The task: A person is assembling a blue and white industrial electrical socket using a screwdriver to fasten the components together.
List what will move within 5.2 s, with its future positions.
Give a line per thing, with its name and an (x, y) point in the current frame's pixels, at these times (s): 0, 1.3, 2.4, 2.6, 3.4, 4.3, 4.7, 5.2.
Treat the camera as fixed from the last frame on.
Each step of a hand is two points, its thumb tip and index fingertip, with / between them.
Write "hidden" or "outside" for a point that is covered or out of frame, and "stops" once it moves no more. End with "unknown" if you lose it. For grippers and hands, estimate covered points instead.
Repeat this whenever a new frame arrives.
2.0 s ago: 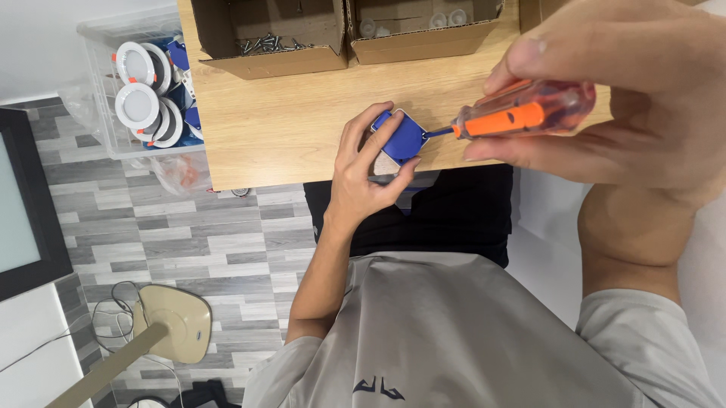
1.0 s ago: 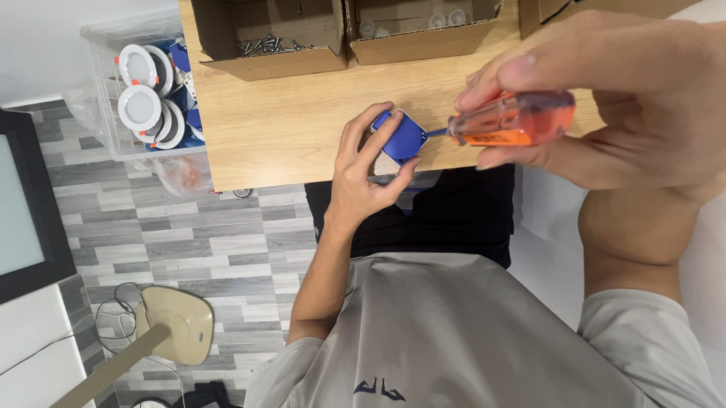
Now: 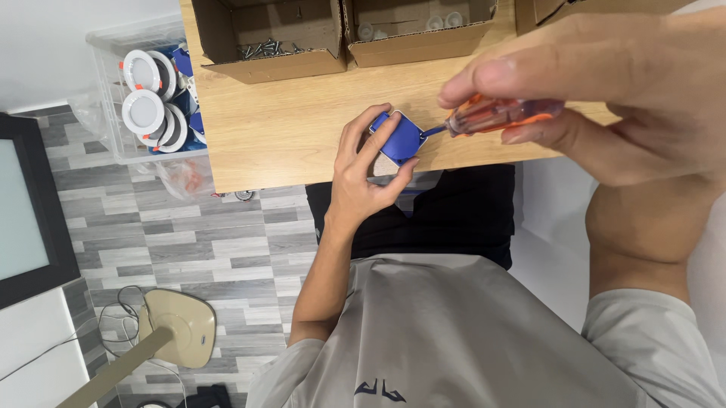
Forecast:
orange-handled screwdriver: (476, 117) (470, 121) (476, 128) (477, 130) (469, 133) stops
right hand: (526, 123)/(483, 81) (517, 124)/(503, 59) (468, 133)/(483, 103) (465, 157)/(473, 95) (467, 166)/(469, 104) (505, 138)/(448, 101) (459, 152)/(451, 112) (426, 158)/(447, 108)

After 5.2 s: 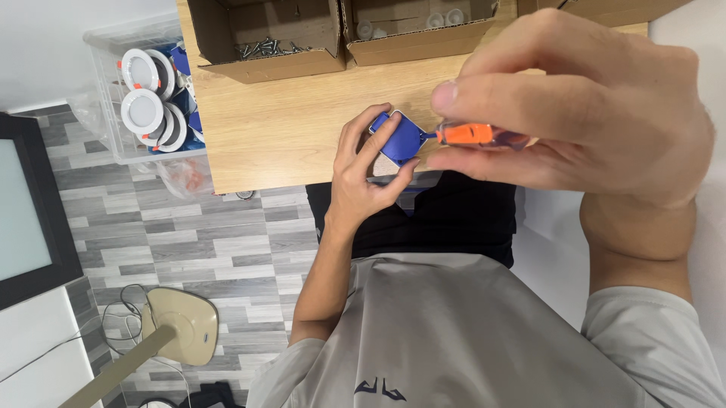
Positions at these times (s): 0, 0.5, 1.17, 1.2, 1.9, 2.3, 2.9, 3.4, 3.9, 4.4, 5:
orange-handled screwdriver: (463, 134) (466, 132) (469, 121) (469, 120) (460, 135) (463, 154) (462, 147) (461, 148) (464, 138) (461, 138) (459, 134)
right hand: (424, 159)/(446, 108) (405, 144)/(462, 104) (471, 148)/(443, 98) (472, 151)/(444, 98) (427, 161)/(436, 106) (483, 135)/(440, 139) (436, 175)/(443, 124) (481, 161)/(438, 128) (452, 157)/(454, 114) (412, 153)/(436, 109) (392, 141)/(435, 104)

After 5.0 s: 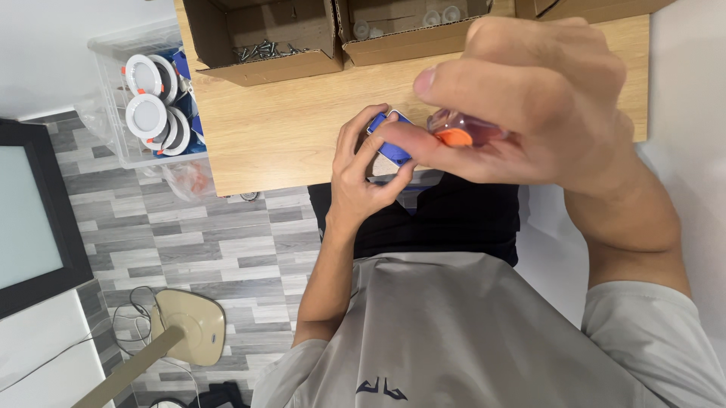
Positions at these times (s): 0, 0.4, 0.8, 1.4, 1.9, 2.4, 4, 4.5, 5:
blue and white industrial socket: (391, 148) (395, 142) (395, 141) (396, 144) (394, 152) (392, 154) (407, 137) (457, 117) (460, 116)
orange-handled screwdriver: (453, 129) (455, 126) (454, 124) (454, 119) (437, 116) (430, 122) hidden outside outside
left hand: (415, 161)/(398, 125) (416, 160)/(396, 123) (417, 160)/(397, 123) (427, 163)/(399, 126) (431, 171)/(390, 139) (430, 175)/(387, 144) (437, 161)/(397, 129) (479, 131)/(463, 90) (481, 130)/(457, 99)
right hand: (386, 137)/(428, 99) (472, 143)/(426, 105) (492, 108)/(432, 101) (425, 163)/(433, 87) (401, 150)/(432, 77) (385, 134)/(434, 92) unknown

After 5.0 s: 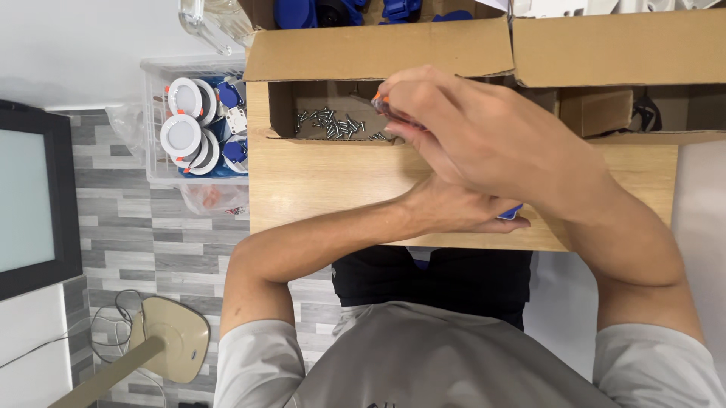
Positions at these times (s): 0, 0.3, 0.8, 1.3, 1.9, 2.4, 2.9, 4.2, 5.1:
blue and white industrial socket: (507, 210) (506, 208) (511, 202) (523, 224) stops
orange-handled screwdriver: (383, 104) (376, 101) (423, 99) outside outside outside outside outside outside
small metal screw: hidden hidden hidden (389, 61) outside (444, 11) (432, 26) (441, 92) (442, 107)
left hand: (527, 228)/(507, 195) (529, 231)/(511, 194) (562, 267)/(559, 213) unknown
right hand: (399, 125)/(400, 106) (389, 121)/(394, 107) (447, 122)/(438, 80) outside outside outside outside outside outside

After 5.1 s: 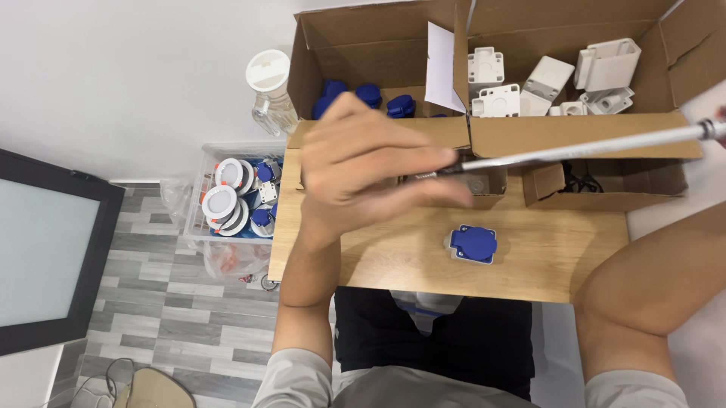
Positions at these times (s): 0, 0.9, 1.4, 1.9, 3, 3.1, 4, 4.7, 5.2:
blue and white industrial socket: (473, 244) (487, 257) (485, 254) (479, 255) (471, 249) stops
orange-handled screwdriver: (686, 134) (604, 238) (578, 233) (560, 228) (555, 198) (558, 198) (555, 220) (562, 232) (552, 222)
small metal screw: (425, 176) (515, 254) (504, 247) (496, 240) (506, 225) (506, 223) (498, 232) stops
left hand: (470, 193)/(445, 161) (455, 253)/(495, 262) (464, 271)/(481, 243) (466, 293)/(479, 239) (489, 276)/(496, 244) stops
right hand: (725, 196)/(709, 196) (676, 240)/(625, 229) (611, 250)/(576, 231) (594, 245)/(546, 239) (539, 212)/(573, 190) (550, 216)/(569, 192) (546, 211)/(523, 197) (556, 218)/(536, 226) (556, 213)/(553, 209)

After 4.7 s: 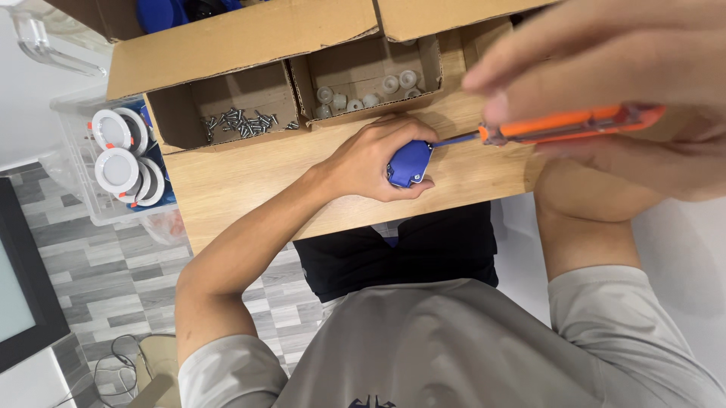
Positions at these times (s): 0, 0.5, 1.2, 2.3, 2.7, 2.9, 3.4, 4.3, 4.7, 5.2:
blue and white industrial socket: (410, 164) (407, 165) (403, 159) (403, 154) stops
orange-handled screwdriver: (510, 131) (496, 117) (487, 116) (461, 94) (465, 91) (461, 74) (444, 102) (455, 113) (451, 104) (454, 102)
small metal screw: (431, 146) (428, 148) (414, 143) (408, 115) (394, 102) (386, 95) (400, 109) hidden hidden hidden
left hand: (435, 192)/(436, 150) (432, 193)/(433, 150) (432, 186)/(428, 143) (432, 171)/(422, 128) (432, 185)/(414, 124) (415, 181)/(413, 123) (420, 191)/(414, 130) stops
right hand: (501, 116)/(478, 127) (501, 105)/(497, 95) (539, 111)/(476, 85) (482, 101)/(445, 57) (575, 80)/(463, 123) (542, 44)/(463, 68) (453, 127)/(425, 83) (509, 88)/(424, 105) (444, 145)/(449, 113) (529, 67)/(420, 91)

